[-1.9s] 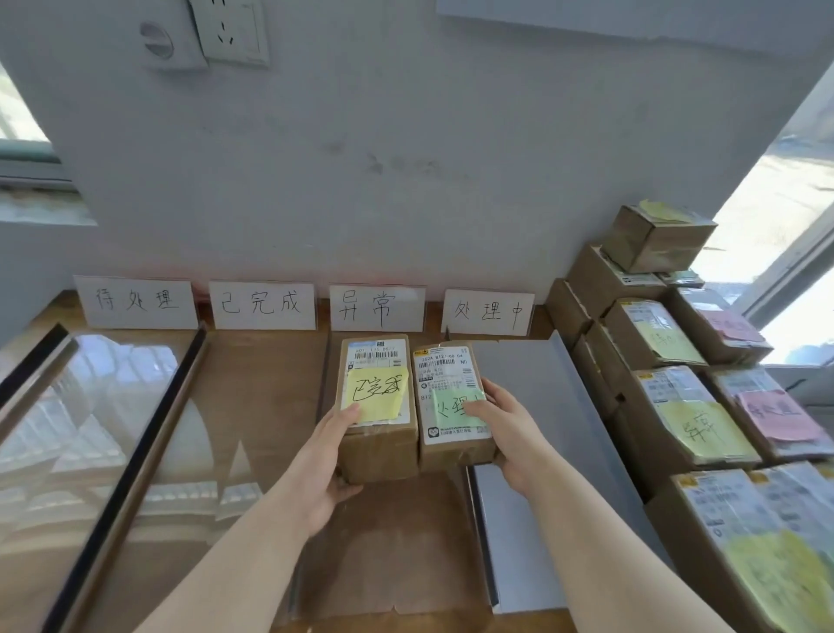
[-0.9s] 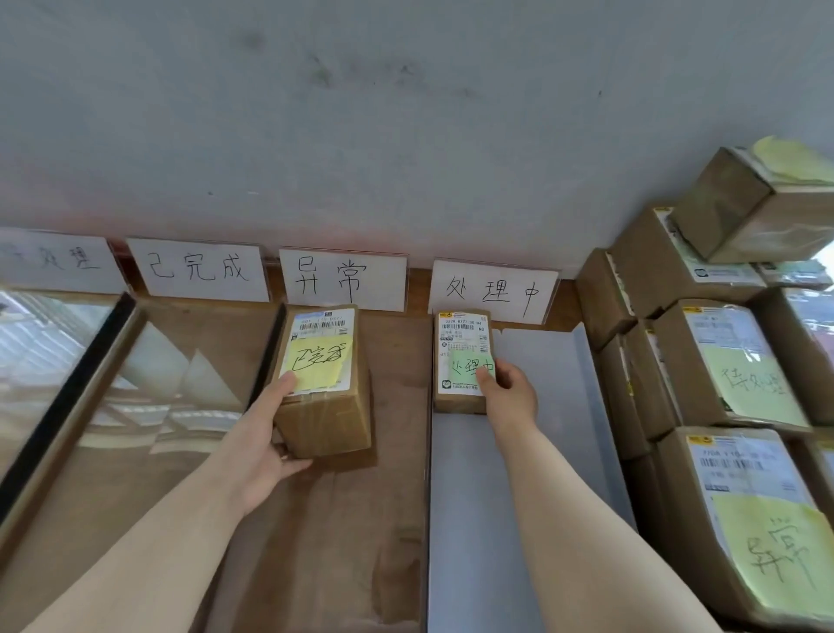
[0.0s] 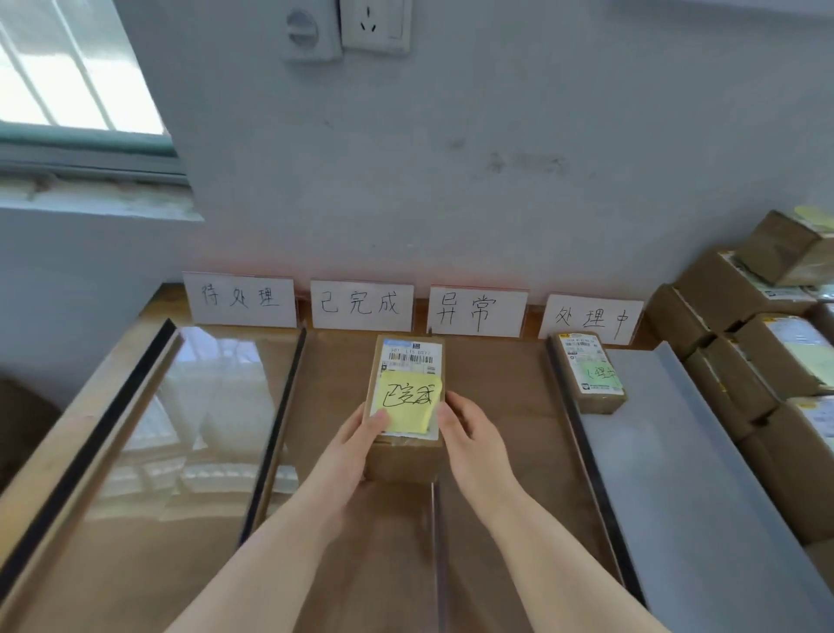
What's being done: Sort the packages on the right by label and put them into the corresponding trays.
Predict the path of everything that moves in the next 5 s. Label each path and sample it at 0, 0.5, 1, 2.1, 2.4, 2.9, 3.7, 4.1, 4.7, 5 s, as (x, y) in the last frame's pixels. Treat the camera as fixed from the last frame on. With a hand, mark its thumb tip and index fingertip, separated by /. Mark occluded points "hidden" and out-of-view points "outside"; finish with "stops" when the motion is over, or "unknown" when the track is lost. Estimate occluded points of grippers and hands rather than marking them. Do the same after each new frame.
tall cardboard box with yellow 已完成 note: (405, 405) (333, 408) (325, 376) (320, 360) (321, 368) stops
left hand: (386, 412)/(391, 401) (302, 428)/(306, 413) (289, 389)/(286, 369) (280, 387)/(281, 362) (275, 397)/(278, 363) (364, 437)/(372, 382) outside outside outside outside
right hand: (438, 402)/(438, 386) (328, 434)/(359, 399) (321, 389)/(344, 362) (322, 388)/(334, 358) (331, 400)/(344, 368) (382, 449)/(400, 396) outside outside outside outside

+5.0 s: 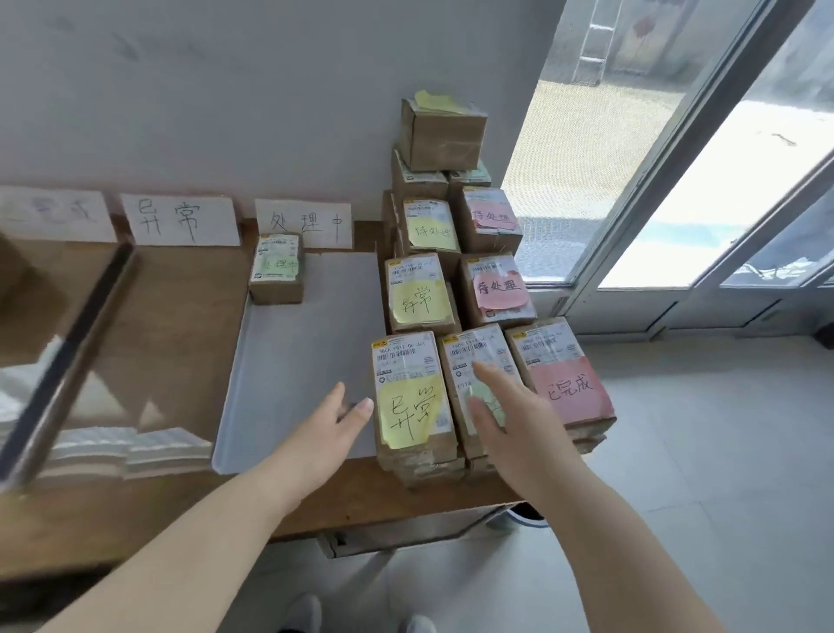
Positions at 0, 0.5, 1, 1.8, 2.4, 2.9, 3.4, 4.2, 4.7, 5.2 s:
cardboard box with yellow 异常 note: (412, 397) (401, 394) (402, 395) (443, 332) (436, 317) (409, 302) (237, 338) (66, 373) (86, 342) (114, 323)
cardboard box with green 处理中 note: (477, 381) (477, 381) (477, 381) (477, 381) (502, 384) (488, 356) (407, 323) (216, 362) (259, 322) (270, 325)
left hand: (373, 394)/(345, 371) (383, 413)/(384, 401) (388, 419)/(396, 402) (438, 380)/(448, 369) (435, 370)/(440, 350) (438, 365)/(432, 329) (194, 400)/(218, 365) outside (3, 357)/(18, 347) (57, 321)/(70, 316)
right hand: (468, 392)/(470, 349) (446, 409)/(431, 368) (456, 413)/(435, 368) (523, 388)/(525, 349) (533, 383)/(529, 348) (522, 375)/(541, 341) (446, 346)/(456, 322) (222, 389)/(250, 371) (275, 333)/(292, 331) (284, 333)/(295, 332)

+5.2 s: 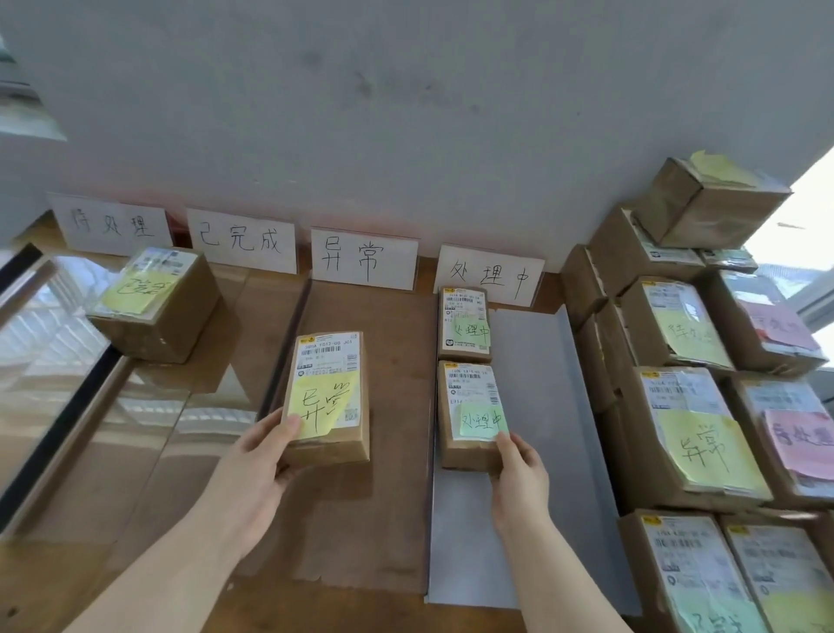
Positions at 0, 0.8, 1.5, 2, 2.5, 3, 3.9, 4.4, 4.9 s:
cardboard box with yellow 异常 note: (326, 398) (336, 367) (313, 377) (326, 313) stops
left hand: (298, 416)/(302, 402) (309, 385)/(312, 370) (268, 400)/(270, 367) (292, 333)/(295, 312) (266, 344)/(276, 314) (214, 410)/(239, 364) outside outside/(731, 595) outside
right hand: (498, 434)/(505, 431) (449, 370)/(456, 344) (304, 414)/(327, 366) (325, 325)/(322, 312) (309, 334)/(324, 310) (223, 418)/(253, 372) outside outside outside

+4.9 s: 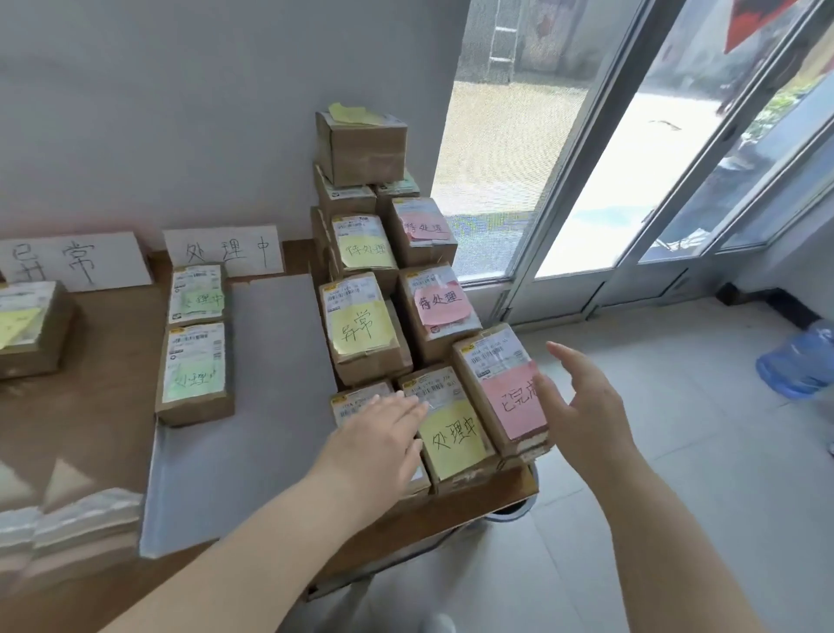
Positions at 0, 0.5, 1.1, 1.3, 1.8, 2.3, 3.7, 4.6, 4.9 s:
cardboard box with pink 已完成 note: (506, 388) (515, 389) (527, 390) (528, 392) (528, 369) (508, 363) (455, 370) (52, 562) (24, 527)
cardboard box with green 已完成 note: (369, 415) (369, 415) (369, 415) (369, 415) (369, 415) (377, 444) (285, 472) outside outside
left hand: (421, 430)/(430, 386) (486, 412)/(465, 384) (503, 425)/(478, 400) (506, 426)/(481, 397) (506, 415)/(481, 378) (393, 436)/(353, 408) (269, 519)/(277, 506) outside outside
right hand: (539, 369)/(548, 335) (532, 374)/(523, 352) (543, 386)/(536, 356) (544, 389)/(538, 360) (549, 379)/(539, 350) (531, 374)/(528, 339) (482, 379)/(483, 350) (132, 558)/(164, 499) (102, 531)/(123, 486)

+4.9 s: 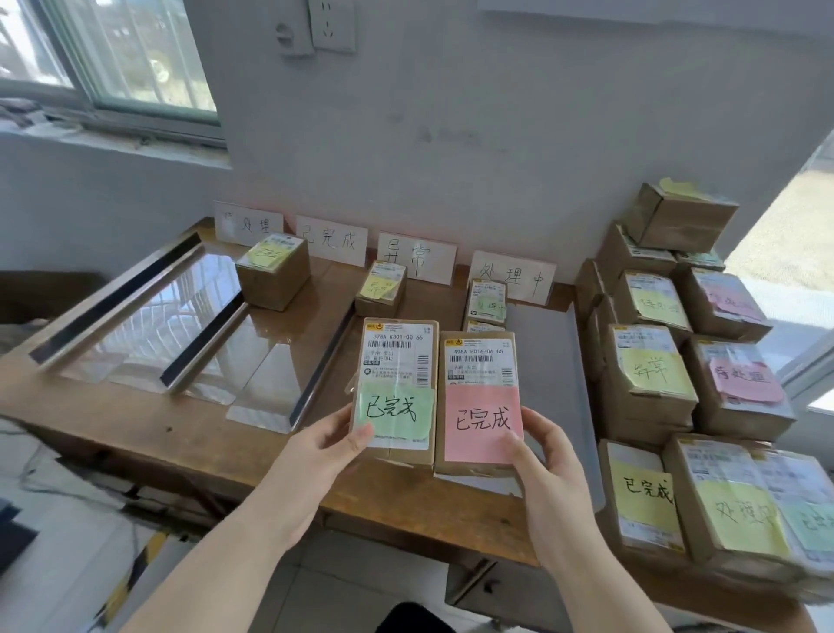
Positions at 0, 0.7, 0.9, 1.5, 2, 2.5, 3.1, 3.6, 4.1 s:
cardboard box with pink 已完成 note: (478, 401) (431, 312) (418, 312) (341, 291) (328, 293) (338, 290) stops
cardboard box with green 已完成 note: (396, 390) (365, 305) (355, 311) (258, 257) (212, 263) (210, 283) (238, 334) (253, 340) (255, 331)
left hand: (373, 426)/(375, 402) (356, 318)/(357, 306) (342, 322)/(343, 310) (222, 261)/(232, 260) (173, 260)/(182, 259) (171, 279)/(172, 269) (185, 320)/(192, 316) (205, 329)/(212, 314) (221, 312)/(237, 290)
right hand: (503, 427)/(514, 406) (452, 317)/(459, 299) (431, 315)/(442, 298) (332, 284)/(345, 271) (316, 289)/(320, 272) (319, 290)/(329, 279) (232, 326)/(245, 316) (233, 334)/(249, 323) (268, 326)/(288, 313)

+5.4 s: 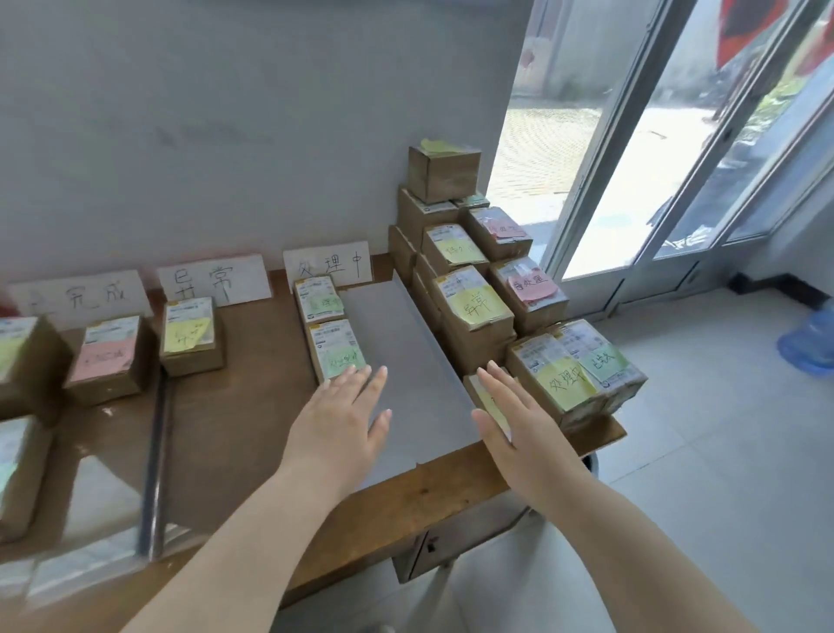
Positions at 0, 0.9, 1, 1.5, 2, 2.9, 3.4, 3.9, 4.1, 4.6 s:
deep cardboard box with yellow 已完成 note: (443, 171) (443, 171) (443, 171) (447, 167) (456, 130) (436, 304) (490, 349) (545, 410) (548, 408) (544, 402)
left hand: (389, 401)/(383, 353) (423, 237)/(417, 211) (429, 216)/(421, 192) (441, 194)/(430, 169) (440, 182)/(447, 129) (437, 308)/(425, 298) (507, 359)/(472, 347) (575, 424)/(523, 408) (578, 423)/(527, 409) (571, 415)/(530, 403)
right hand: (472, 409)/(476, 360) (481, 189)/(484, 176) (485, 173)/(490, 163) (474, 151)/(470, 160) (476, 101)/(478, 122) (445, 267)/(440, 256) (559, 302)/(546, 293) (625, 375)/(625, 361) (621, 367)/(625, 365) (616, 365)/(612, 367)

